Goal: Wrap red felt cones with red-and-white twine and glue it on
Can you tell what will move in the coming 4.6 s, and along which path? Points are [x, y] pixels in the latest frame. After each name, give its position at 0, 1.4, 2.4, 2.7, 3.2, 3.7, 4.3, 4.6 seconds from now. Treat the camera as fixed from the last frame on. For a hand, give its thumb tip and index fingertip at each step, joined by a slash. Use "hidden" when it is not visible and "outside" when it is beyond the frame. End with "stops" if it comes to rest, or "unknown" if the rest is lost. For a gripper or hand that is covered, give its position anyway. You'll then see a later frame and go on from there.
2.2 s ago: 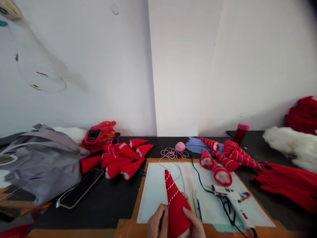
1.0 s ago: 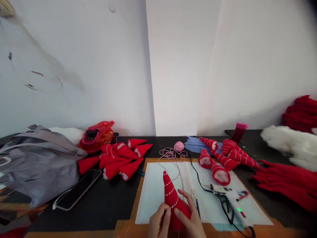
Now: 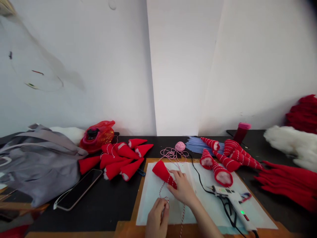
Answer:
stuffed red felt cone: [164, 174] [179, 177] [167, 197] [173, 180] [178, 197] [180, 183] [195, 180] [196, 195]
red-and-white twine strand: [162, 188] [169, 197] [173, 194] [175, 198] [165, 183] [176, 178] [173, 194] [176, 177]
left hand: [168, 204]/[170, 211] [157, 207]/[155, 220] [174, 197]/[175, 202] [173, 211]/[172, 221] [163, 182]/[159, 190] [179, 195]/[178, 205] [173, 198]/[173, 204] [180, 184]/[179, 188]
right hand: [170, 188]/[170, 174] [191, 179]/[186, 173] [182, 196]/[176, 184] [185, 183]/[182, 174] [194, 196]/[188, 186] [195, 183]/[191, 173] [206, 181]/[204, 174] [212, 195]/[207, 186]

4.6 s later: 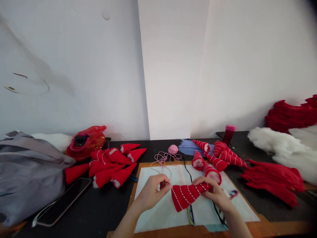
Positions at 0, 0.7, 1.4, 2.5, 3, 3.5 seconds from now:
stuffed red felt cone: [187, 195] [191, 214] [200, 220] [168, 203] stops
red-and-white twine strand: [168, 179] [165, 180] [164, 193] [163, 175] stops
left hand: [171, 185]/[170, 190] [174, 205]/[176, 210] outside/[190, 226] [167, 224]/[172, 217] stops
right hand: [201, 193]/[197, 185] [203, 201]/[206, 200] [201, 178]/[193, 186] [206, 206]/[204, 203] [171, 193]/[167, 195] [171, 197]/[170, 199]

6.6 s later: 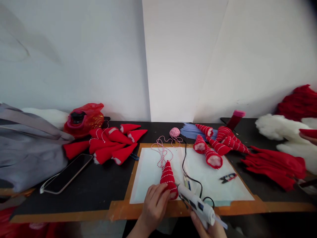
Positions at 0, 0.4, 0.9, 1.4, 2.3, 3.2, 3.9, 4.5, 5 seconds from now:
white hot glue gun: hidden [191, 199] [189, 198] [186, 187] [185, 181] [184, 176] [228, 174] [187, 179] [197, 178]

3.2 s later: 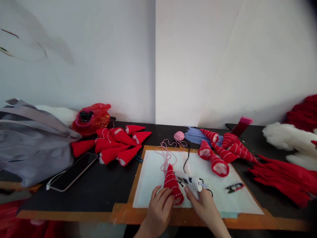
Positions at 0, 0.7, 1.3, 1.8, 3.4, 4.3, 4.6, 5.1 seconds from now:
red-and-white twine strand: [167, 159] [167, 159] [167, 159] [167, 159] [167, 159] [167, 159] [167, 159] [167, 200]
white hot glue gun: [190, 182] [240, 185] [194, 187] [205, 186] [188, 177] [223, 183] [226, 187] [226, 187]
green and blue thread snips: [194, 196] [194, 196] [194, 196] [194, 196] [194, 196] [194, 196] [198, 196] [188, 221]
left hand: [170, 200]/[175, 198] [169, 199]/[175, 200] [169, 200]/[176, 199] [170, 199]/[176, 199] [170, 200]/[176, 200] [169, 199]/[176, 199] [170, 198]/[174, 198] [161, 210]/[166, 209]
right hand: [185, 188]/[182, 187] [227, 187]/[221, 192] [191, 192]/[194, 200] [203, 191]/[201, 201] [184, 182]/[182, 180] [222, 185]/[229, 194] [192, 195]/[191, 187] [186, 212]/[182, 220]

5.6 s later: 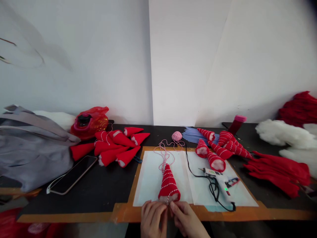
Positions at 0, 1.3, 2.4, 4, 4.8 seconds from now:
stuffed red felt cone: [169, 185] [173, 183] [173, 179] [176, 183] [176, 183]
red-and-white twine strand: [167, 199] [167, 157] stops
white hot glue gun: [221, 182] [220, 179] [215, 203] [212, 210] [212, 209]
green and blue thread snips: [174, 209] [197, 194] stops
left hand: [162, 210]/[167, 207] [172, 187]/[178, 189] [167, 188]/[174, 178] [179, 184]/[183, 186] [181, 184]/[184, 187]
right hand: [173, 202]/[172, 214] [220, 181]/[223, 178] [208, 211]/[202, 206] [206, 217]/[205, 206] [205, 216]/[204, 209]

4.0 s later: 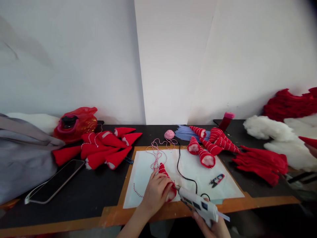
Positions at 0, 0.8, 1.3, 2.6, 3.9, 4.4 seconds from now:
stuffed red felt cone: [166, 182] [167, 182] [167, 182] [167, 181] [161, 186] [154, 187]
white hot glue gun: [200, 205] [199, 205] [207, 203] [208, 183] stops
left hand: [169, 183]/[173, 184] [171, 182]/[174, 185] [171, 182]/[173, 184] [172, 183]/[174, 185] [164, 181]/[166, 179] [149, 201]/[151, 203]
right hand: [195, 213]/[195, 202] [193, 211]/[194, 205] [201, 210]/[201, 210] [177, 189]/[176, 190] [173, 185]/[166, 180] [167, 195]/[162, 185]

